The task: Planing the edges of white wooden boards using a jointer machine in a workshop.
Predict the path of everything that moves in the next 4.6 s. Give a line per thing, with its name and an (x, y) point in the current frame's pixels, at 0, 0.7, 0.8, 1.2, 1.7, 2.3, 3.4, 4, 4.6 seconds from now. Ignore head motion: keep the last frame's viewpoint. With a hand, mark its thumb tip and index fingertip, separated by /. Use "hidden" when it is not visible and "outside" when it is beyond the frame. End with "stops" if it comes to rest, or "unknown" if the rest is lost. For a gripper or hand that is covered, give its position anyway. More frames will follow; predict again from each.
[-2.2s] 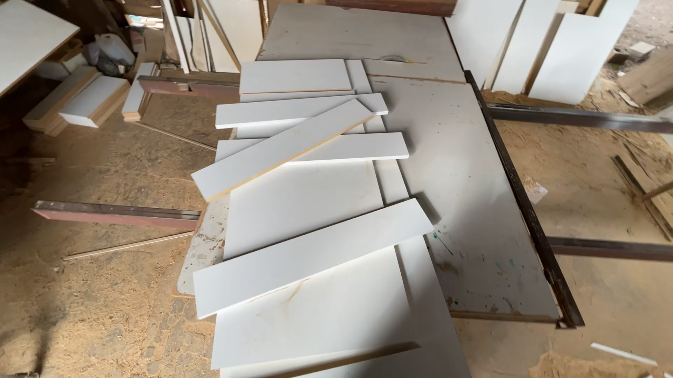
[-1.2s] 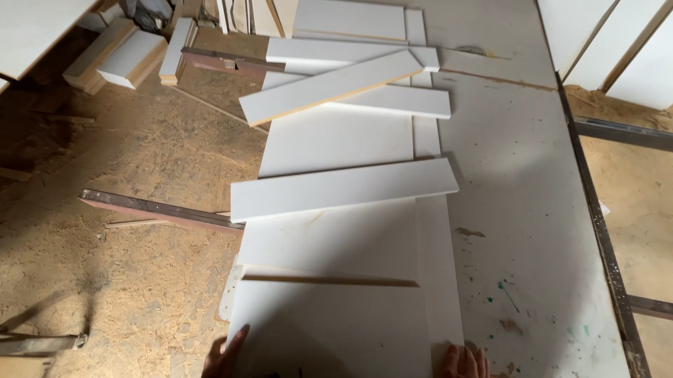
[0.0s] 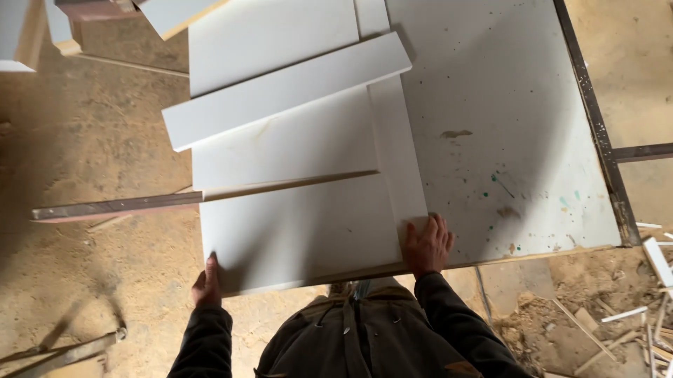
short white laminated board: (300, 233) (308, 225) (309, 226) (317, 221) (321, 216) (340, 230) stops
left hand: (211, 258)/(215, 260) (231, 298)/(208, 286) (231, 300)/(208, 287) (229, 295)/(215, 284) (217, 294)/(207, 284) (184, 228)/(186, 219) (213, 200)/(216, 200) (202, 187)/(201, 196) (192, 186)/(198, 189)
right hand: (411, 226)/(432, 216) (383, 279)/(387, 248) (385, 279)/(388, 249) (389, 277)/(386, 249) (384, 271)/(384, 240) (353, 240)/(375, 212) (347, 181)/(394, 164) (343, 172)/(389, 157) (344, 171)/(390, 156)

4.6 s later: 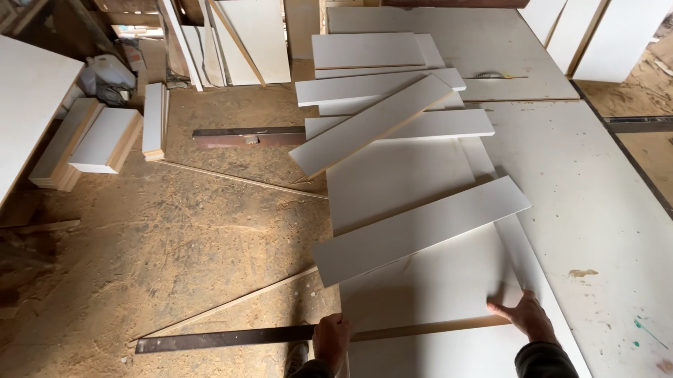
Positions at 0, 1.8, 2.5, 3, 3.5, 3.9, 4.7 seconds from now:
short white laminated board: (368, 50) (368, 50) (368, 50) (368, 50) (362, 52) (341, 38) (266, 37)
left hand: (346, 322)/(345, 324) (87, 191)/(90, 198) (159, 87)/(163, 91) (271, 27)/(277, 32) (324, 49)/(330, 52) (306, 24)/(307, 36) (253, 14)/(260, 26)
right hand: (484, 306)/(525, 289) (167, 305)/(194, 297) (186, 112)/(201, 116) (299, 53)/(314, 63) (332, 57)/(341, 69) (308, 55)/(306, 69) (224, 55)/(233, 71)

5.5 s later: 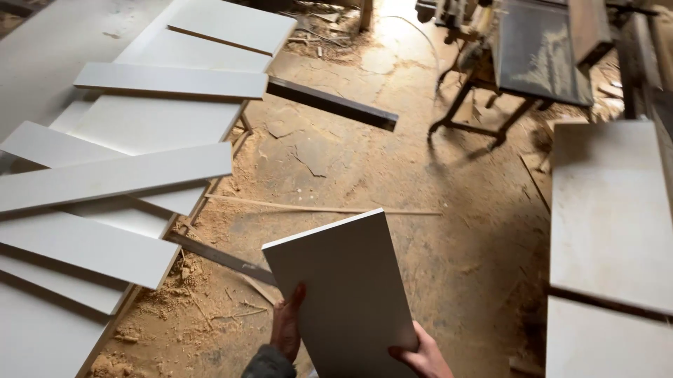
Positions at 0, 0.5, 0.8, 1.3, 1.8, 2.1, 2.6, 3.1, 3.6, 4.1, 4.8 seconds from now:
short white laminated board: (345, 305) (401, 231) (438, 178) (419, 134) (409, 77) (476, 19) outside outside outside outside outside
left hand: (303, 288)/(314, 288) (366, 190)/(376, 203) (412, 138)/(418, 156) (394, 105)/(391, 115) (371, 70)/(374, 76) outside/(452, 10) (622, 2)/(597, 13) (615, 9)/(593, 19) (620, 10)/(595, 20) (617, 4)/(594, 15) (615, 1)/(593, 10)
right hand: (391, 353)/(392, 319) (452, 265)/(448, 253) (487, 212)/(477, 206) (467, 140)/(463, 143) (478, 73)/(477, 68) (541, 23)/(543, 11) (621, 30)/(634, 27) (619, 32)/(637, 28) (626, 35)/(644, 11) (625, 24)/outside (624, 18)/outside

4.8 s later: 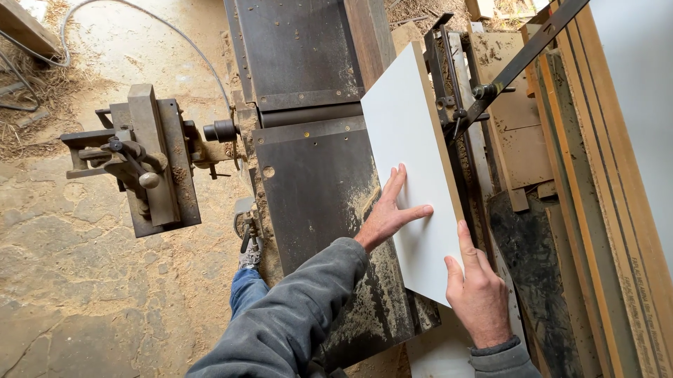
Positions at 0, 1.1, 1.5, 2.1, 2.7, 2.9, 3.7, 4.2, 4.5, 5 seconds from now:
short white laminated board: (413, 171) (393, 107) (387, 76) (381, 42) outside outside (370, 27) (154, 116) outside outside
left hand: (430, 211)/(400, 166) (414, 178)/(388, 149) (419, 183)/(387, 149) (411, 160)/(387, 116) (397, 113)/(378, 71) (396, 98)/(375, 59) (340, 49)/(301, 37) (73, 172)/(125, 158) outside outside
right hand: (449, 262)/(464, 223) (424, 183)/(440, 140) (416, 147)/(432, 103) (408, 95)/(423, 45) (396, 42)/outside (391, 30)/outside (425, 69)/(429, 73) unknown

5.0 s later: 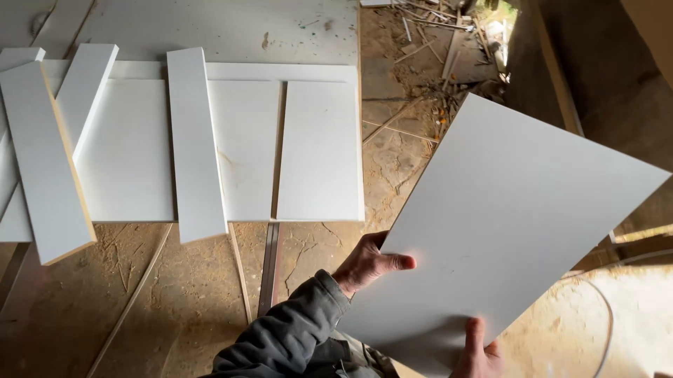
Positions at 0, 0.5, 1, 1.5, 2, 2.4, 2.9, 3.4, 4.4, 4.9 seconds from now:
short white laminated board: (494, 236) (416, 158) (386, 181) (350, 168) (331, 145) (331, 149) (335, 131) (331, 88) (348, 89) (346, 83)
short white laminated board: (319, 150) (319, 150) (319, 150) (319, 150) (319, 150) (319, 150) (296, 143) (322, 95) (326, 91) (327, 88)
left hand: (413, 262)/(417, 250) (311, 145)/(329, 143) (348, 271)/(353, 268) (361, 251)/(362, 255) (346, 223)/(350, 231) (336, 221)/(332, 240) (315, 196)/(310, 211) (332, 164)/(322, 175) (329, 170)/(325, 190) (335, 148)/(345, 159)
right hand: (476, 317)/(474, 314) (483, 167)/(504, 172) (376, 135)/(389, 122) (320, 130)/(327, 117) (330, 83)/(317, 68) (325, 85)/(313, 75) (319, 75)/(314, 74) outside/(327, 16) (338, 13)/(333, 19) (334, 9)/(332, 20)

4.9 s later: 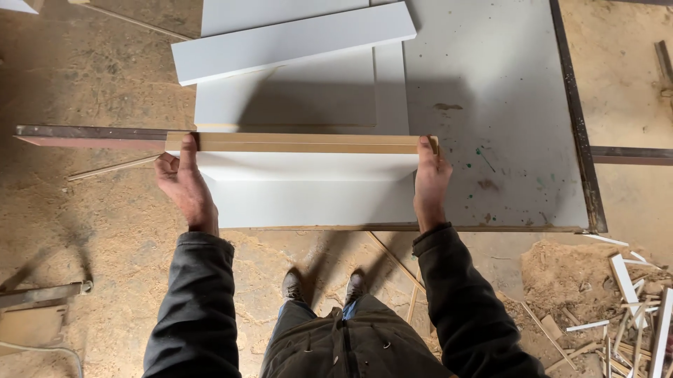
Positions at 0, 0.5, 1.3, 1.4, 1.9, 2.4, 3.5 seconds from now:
short white laminated board: (303, 158) (302, 156) (315, 164) (316, 165) (311, 167) (300, 166) (312, 163)
short white laminated board: (303, 138) (302, 134) (317, 134) (317, 135) (310, 139) (301, 140) (312, 134)
left hand: (188, 137)/(181, 153) (185, 135)/(182, 158) (199, 156)/(194, 147) (200, 155)/(193, 146) (173, 138)/(179, 138) (172, 135)/(172, 142) (142, 175)/(180, 154)
right hand: (426, 139)/(418, 143) (424, 143)/(417, 151) (412, 161)/(411, 159) (409, 162)/(411, 152) (434, 150)/(424, 149) (428, 140)/(425, 160) (462, 170)/(434, 145)

